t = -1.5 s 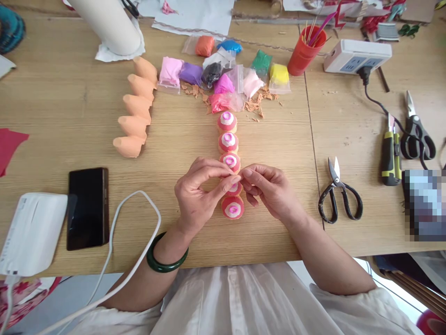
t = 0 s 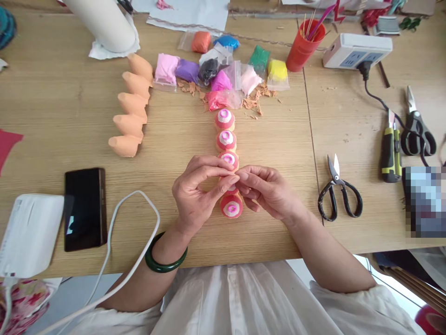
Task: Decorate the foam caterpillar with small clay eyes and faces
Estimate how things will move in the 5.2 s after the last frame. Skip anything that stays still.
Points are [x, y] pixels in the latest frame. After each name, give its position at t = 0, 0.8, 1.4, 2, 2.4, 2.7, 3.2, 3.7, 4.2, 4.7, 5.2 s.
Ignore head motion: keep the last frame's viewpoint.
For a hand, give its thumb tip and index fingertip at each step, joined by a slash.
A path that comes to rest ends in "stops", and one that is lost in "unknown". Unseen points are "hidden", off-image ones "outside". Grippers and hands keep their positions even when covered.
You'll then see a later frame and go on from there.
left hand: [236, 174]/[234, 177] [236, 174]/[241, 172] [239, 176]/[234, 178] [238, 176]/[247, 168] [237, 175]/[242, 164] [235, 173]/[240, 170] [238, 175]/[245, 167] [236, 173]/[242, 169] [238, 175]/[246, 169] [239, 176]/[243, 164] [233, 171]/[239, 167]
right hand: [238, 172]/[241, 187] [240, 169]/[244, 184] [241, 166]/[241, 181] [242, 171]/[241, 180] [239, 169]/[240, 177] [238, 170]/[239, 178] [239, 169]/[240, 179] [240, 165]/[244, 183] [239, 167]/[244, 186] [241, 166]/[243, 177] [241, 166]/[240, 172]

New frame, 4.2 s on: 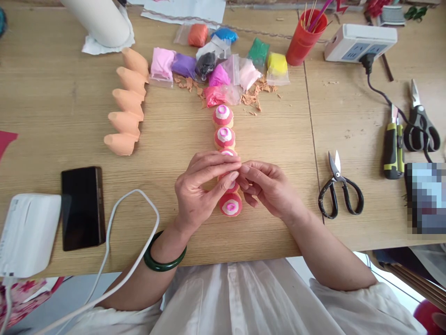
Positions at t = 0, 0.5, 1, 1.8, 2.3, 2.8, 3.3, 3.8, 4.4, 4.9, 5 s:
right hand: [237, 164]/[243, 184] [239, 163]/[241, 175] [239, 163]/[239, 170] [238, 165]/[241, 178] [238, 165]/[242, 178] [231, 180]/[234, 173] [233, 174]/[233, 178] [236, 163]/[243, 172] [235, 163]/[243, 171] [244, 155]/[243, 159] [243, 155]/[242, 161]

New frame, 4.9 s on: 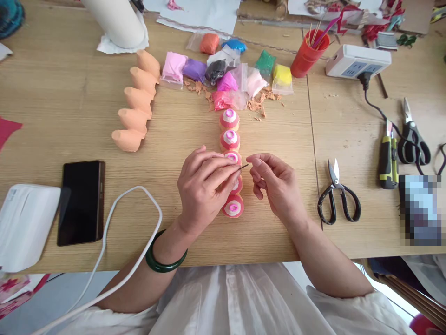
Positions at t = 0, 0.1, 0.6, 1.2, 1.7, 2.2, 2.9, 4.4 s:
right hand: [250, 157]/[248, 162] [250, 157]/[247, 163] [246, 162]/[242, 166] [245, 171]/[236, 169] [246, 172]/[235, 171] [241, 168]/[238, 166] [241, 171]/[237, 169] [242, 169]/[243, 171]

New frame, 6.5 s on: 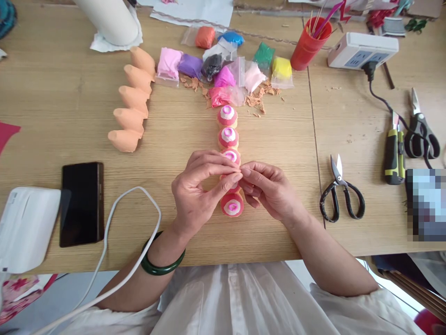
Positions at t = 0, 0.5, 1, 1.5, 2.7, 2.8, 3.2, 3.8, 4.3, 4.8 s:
left hand: [241, 173]/[241, 174] [243, 176]/[254, 161] [242, 173]/[236, 175] [239, 173]/[252, 165] [205, 145]/[213, 150] [207, 145]/[216, 149] [235, 169]/[244, 155] [238, 169]/[247, 163] [239, 170]/[248, 160] [236, 168]/[246, 159]
right hand: [240, 168]/[239, 180] [243, 167]/[244, 181] [241, 165]/[242, 180] [242, 168]/[240, 179] [237, 160]/[236, 153] [243, 156]/[241, 152] [245, 165]/[235, 168] [241, 167]/[243, 177] [241, 164]/[243, 177] [241, 162]/[241, 178]

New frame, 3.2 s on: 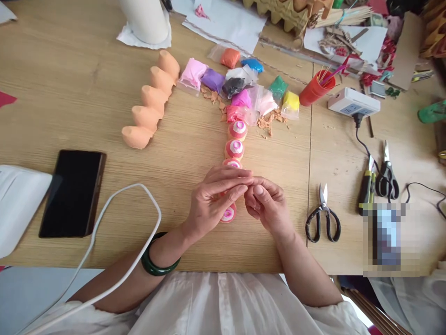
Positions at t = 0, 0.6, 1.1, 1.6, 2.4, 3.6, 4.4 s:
left hand: [244, 188]/[257, 179] [247, 188]/[256, 185] [247, 188]/[258, 183] [245, 186]/[256, 182] [249, 188]/[256, 181] [223, 151]/[218, 155] [224, 152]/[218, 155]
right hand: [254, 186]/[244, 185] [251, 187]/[250, 195] [252, 185]/[249, 195] [251, 183]/[247, 195] [252, 184]/[250, 194] [268, 166]/[256, 171] [268, 164]/[258, 169]

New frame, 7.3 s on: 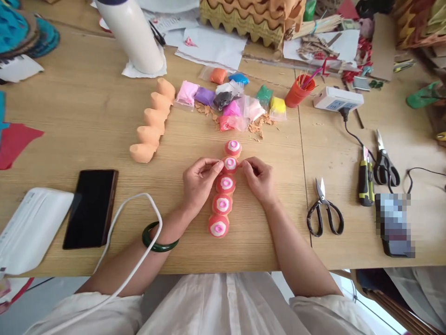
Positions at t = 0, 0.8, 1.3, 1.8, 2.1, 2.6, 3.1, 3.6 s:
pink decorated foam caterpillar strip: [226, 184] [228, 190] [226, 194] [223, 201] stops
left hand: [225, 161]/[221, 165] [221, 162]/[219, 164] [223, 166]/[221, 168] [232, 187]/[230, 188] [235, 199]/[236, 196] [225, 175]/[232, 188] [233, 181]/[230, 182] [229, 179]/[229, 181]
right hand: [242, 162]/[240, 171] [237, 167]/[236, 172] [234, 165]/[236, 174] [239, 178]/[230, 169] [231, 190]/[223, 188] [231, 187]/[231, 187] [230, 178]/[231, 180] [227, 182]/[229, 177]

